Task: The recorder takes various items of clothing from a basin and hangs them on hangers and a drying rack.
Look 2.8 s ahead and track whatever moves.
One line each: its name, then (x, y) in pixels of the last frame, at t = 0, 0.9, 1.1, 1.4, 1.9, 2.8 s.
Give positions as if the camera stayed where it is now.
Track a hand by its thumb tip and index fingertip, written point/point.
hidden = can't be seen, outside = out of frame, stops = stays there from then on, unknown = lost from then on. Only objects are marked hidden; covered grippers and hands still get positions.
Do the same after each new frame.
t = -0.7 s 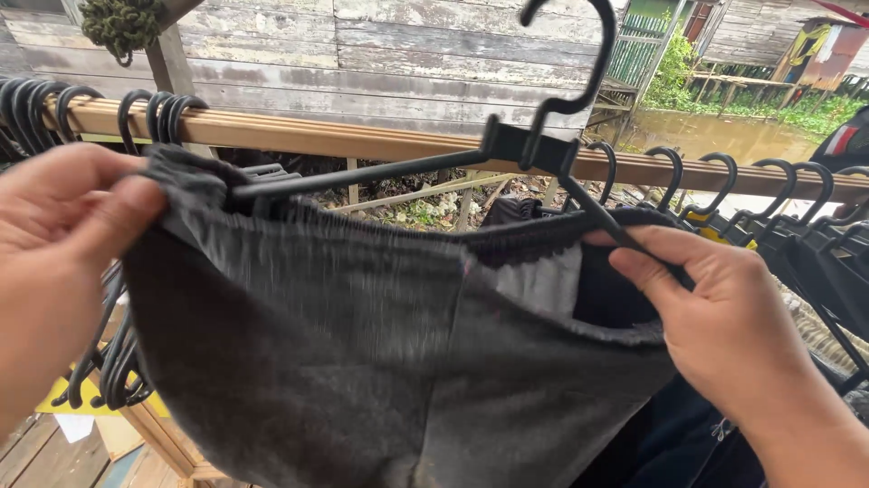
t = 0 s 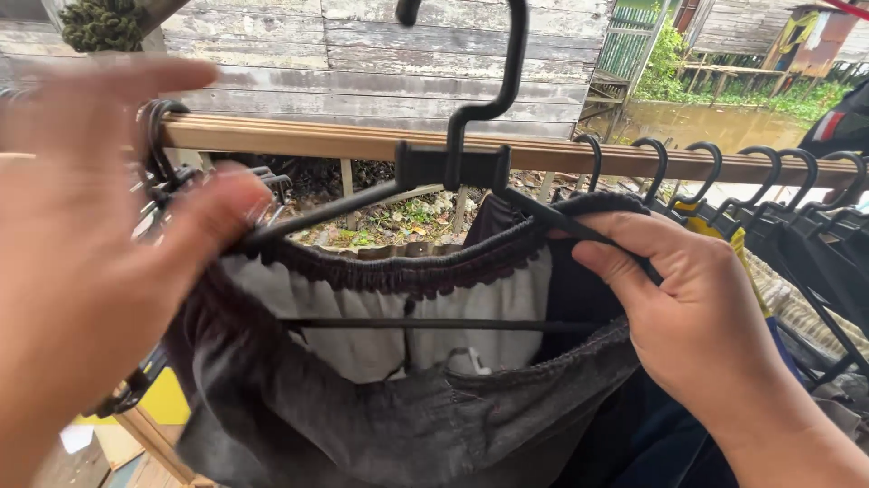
dark gray shorts: (414, 380) (388, 386) (393, 387) (375, 381) (371, 385) (349, 411)
black plastic hanger: (452, 169) (385, 143) (415, 151) (364, 157) (361, 146) (361, 138)
left hand: (279, 219)/(287, 236) (243, 266)/(261, 246) (251, 260)/(264, 237) (206, 263)/(215, 236) (212, 257)/(217, 223) (208, 263)/(208, 228)
right hand: (583, 258)/(575, 228) (584, 229)/(638, 195) (574, 260)/(617, 201) (595, 249)/(590, 244) (616, 249)/(611, 249) (538, 292)/(565, 241)

